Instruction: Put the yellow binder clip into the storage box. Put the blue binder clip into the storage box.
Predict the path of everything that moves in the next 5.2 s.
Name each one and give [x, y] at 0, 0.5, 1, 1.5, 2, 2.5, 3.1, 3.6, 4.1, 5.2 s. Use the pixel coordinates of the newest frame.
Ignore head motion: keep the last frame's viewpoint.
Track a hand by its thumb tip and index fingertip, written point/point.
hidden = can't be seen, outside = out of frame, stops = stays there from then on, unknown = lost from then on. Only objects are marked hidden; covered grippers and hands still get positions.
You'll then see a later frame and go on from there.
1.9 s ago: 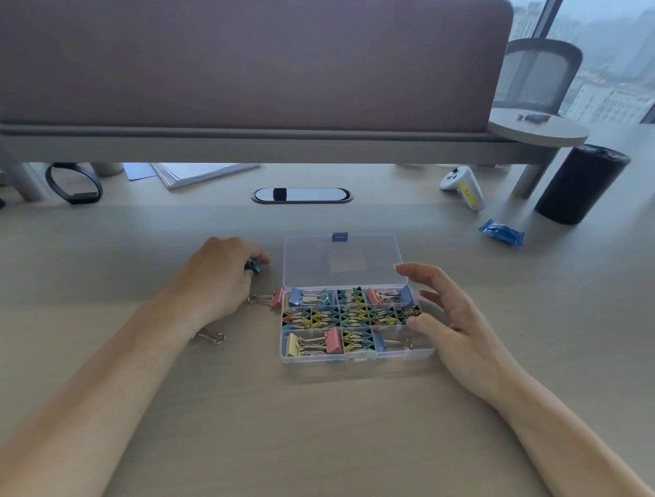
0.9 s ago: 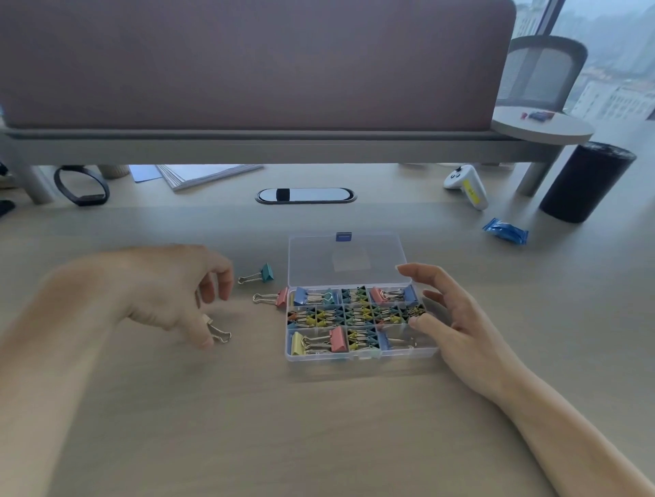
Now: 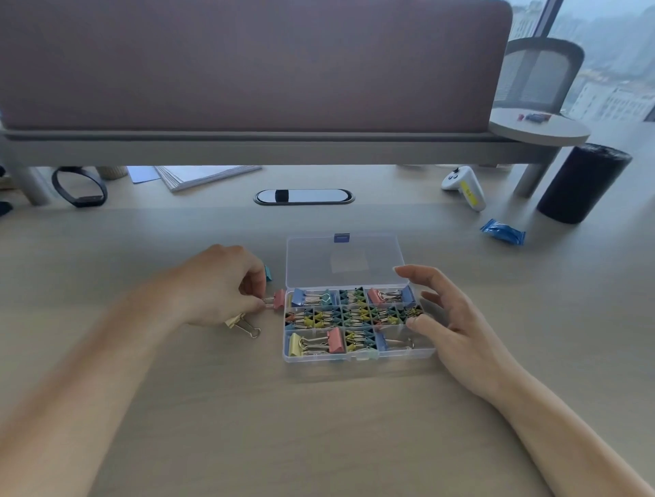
pink binder clip: [275, 299] [395, 293] [420, 334] [419, 340] stops
yellow binder clip: [239, 324] [239, 324] [239, 324] [239, 324] [241, 321] [308, 284] [398, 290] [395, 333] [396, 338] [395, 344]
left hand: [262, 301]/[259, 298] [380, 312]/[376, 299] [410, 324]/[415, 325] [391, 305]/[392, 306] [231, 347]/[248, 312] [310, 299]/[311, 286] [397, 307]/[402, 282] [405, 341]/[394, 319] [404, 341]/[398, 319] [372, 309]/[388, 309]
right hand: [412, 322]/[395, 270] [412, 291]/[398, 286] [415, 321]/[427, 331] [411, 335]/[425, 330] [412, 312]/[414, 319] [417, 286]/[414, 304] [421, 297]/[419, 309] [415, 320]/[426, 331] [414, 328]/[424, 332] [418, 328]/[419, 320]

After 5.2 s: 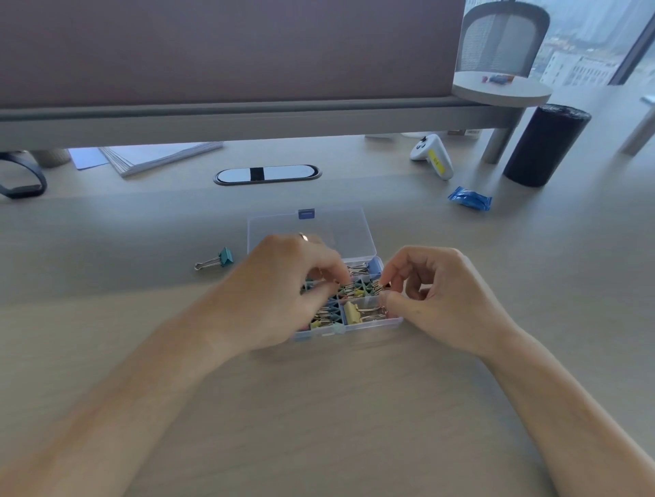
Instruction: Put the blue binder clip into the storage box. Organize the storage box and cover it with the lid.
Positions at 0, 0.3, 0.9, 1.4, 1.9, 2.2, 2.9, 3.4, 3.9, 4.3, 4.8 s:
teal-blue binder clip: [219, 259] [219, 259] [373, 271] [388, 289] [381, 297] [381, 297] [382, 307] [382, 309] [382, 310] [381, 309] [386, 315]
left hand: [335, 282]/[351, 281] [227, 266]/[238, 225] [382, 289]/[388, 251] [372, 304]/[365, 299] [360, 313]/[359, 311] [353, 309]/[358, 304] [350, 303]/[350, 313] [348, 309]/[363, 311] [349, 308]/[362, 312] [350, 309]/[363, 311] [335, 277]/[352, 260]
right hand: [384, 299]/[384, 290] [382, 284]/[382, 286] [381, 252]/[376, 271] [387, 273]/[391, 285] [389, 288]/[384, 291] [395, 293]/[378, 287] [395, 307]/[379, 299] [395, 308]/[382, 298] [393, 312]/[381, 298] [387, 306]/[385, 296] [389, 270]/[389, 271]

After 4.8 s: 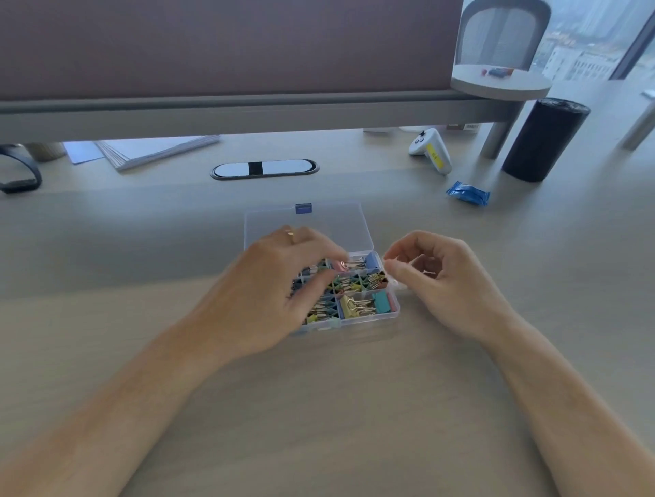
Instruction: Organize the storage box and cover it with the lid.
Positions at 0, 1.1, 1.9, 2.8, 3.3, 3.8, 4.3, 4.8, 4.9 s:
left hand: [331, 272]/[348, 255] [253, 237]/[253, 190] [284, 299]/[297, 268] [286, 291]/[284, 268] [280, 283]/[292, 277] [280, 280]/[295, 267] [286, 283]/[308, 267] [265, 283]/[288, 265] [268, 284]/[289, 266]
right hand: [386, 265]/[386, 266] [421, 220]/[396, 204] [409, 224]/[394, 201] [409, 232]/[382, 227] [410, 230]/[382, 221] stops

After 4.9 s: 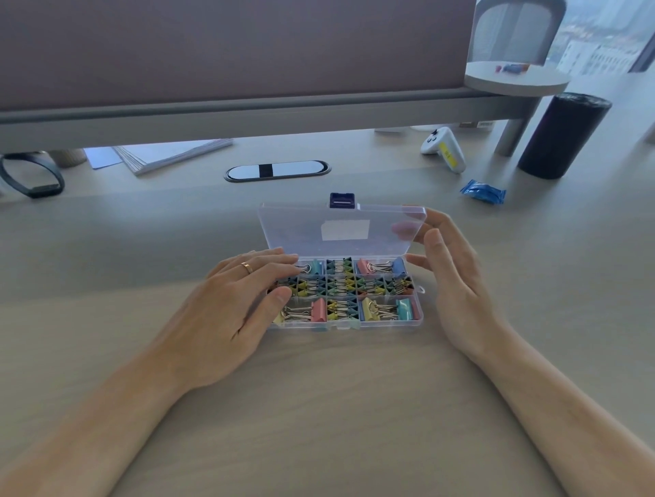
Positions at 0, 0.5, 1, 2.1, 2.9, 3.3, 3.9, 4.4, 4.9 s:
left hand: [283, 283]/[303, 266] [260, 271]/[274, 266] [263, 272]/[280, 265] [367, 292]/[362, 272] [363, 280]/[356, 265] [374, 283]/[376, 269] [272, 253]/[269, 206] [272, 308]/[286, 275] [277, 331]/[286, 296]
right hand: [430, 229]/[399, 217] [432, 228]/[400, 218] [434, 229]/[401, 218] [396, 260]/[402, 219] [397, 258]/[403, 218] [398, 259]/[403, 218] [439, 227]/[412, 216] [420, 289]/[398, 273] [406, 311]/[393, 287]

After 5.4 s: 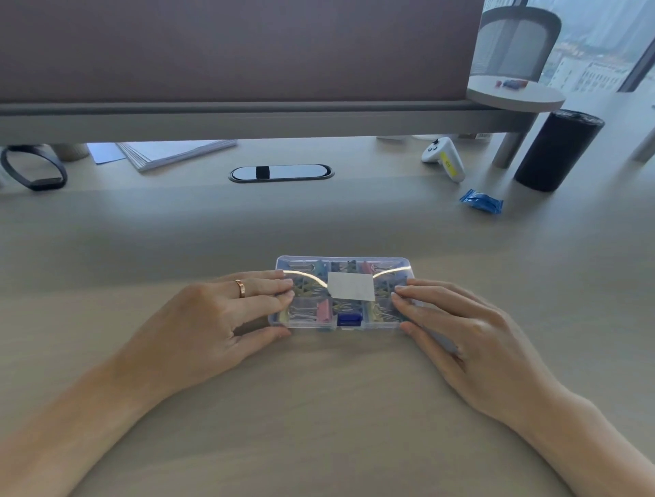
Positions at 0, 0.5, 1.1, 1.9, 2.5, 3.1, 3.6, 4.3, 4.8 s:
clear plastic storage box with hinged lid: [345, 293] [346, 293] [348, 293] [350, 271] [350, 259] [348, 275] [344, 279] [345, 271] [341, 269]
left hand: [284, 330]/[287, 303] [332, 326]/[313, 304] [339, 331]/[355, 262] [330, 288]/[338, 254] [328, 271]/[340, 244] [334, 285]/[336, 265] [326, 291]/[327, 270] [328, 282]/[329, 259] [323, 277]/[321, 256]
right hand: [409, 323]/[396, 301] [382, 327]/[367, 299] [381, 325]/[367, 299] [378, 280]/[373, 265] [376, 266]/[368, 243] [369, 287]/[363, 264] [370, 296]/[356, 264] [395, 276]/[348, 270] [376, 281]/[372, 255]

